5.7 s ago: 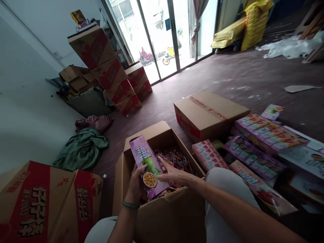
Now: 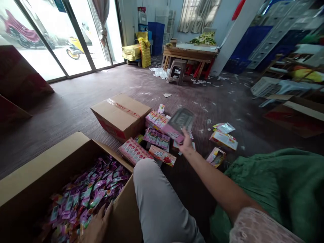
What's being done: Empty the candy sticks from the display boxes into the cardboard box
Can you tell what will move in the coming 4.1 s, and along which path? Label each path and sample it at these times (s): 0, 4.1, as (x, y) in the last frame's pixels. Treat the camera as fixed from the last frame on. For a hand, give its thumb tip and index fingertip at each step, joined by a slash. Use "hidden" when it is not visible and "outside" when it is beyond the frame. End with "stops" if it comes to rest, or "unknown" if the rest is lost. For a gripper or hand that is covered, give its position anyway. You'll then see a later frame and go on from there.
peach-colored strawberry display box: (163, 156) (207, 122)
left hand: (108, 218)/(111, 203) (103, 206)/(103, 214)
right hand: (184, 127)/(181, 128) (212, 118)/(214, 117)

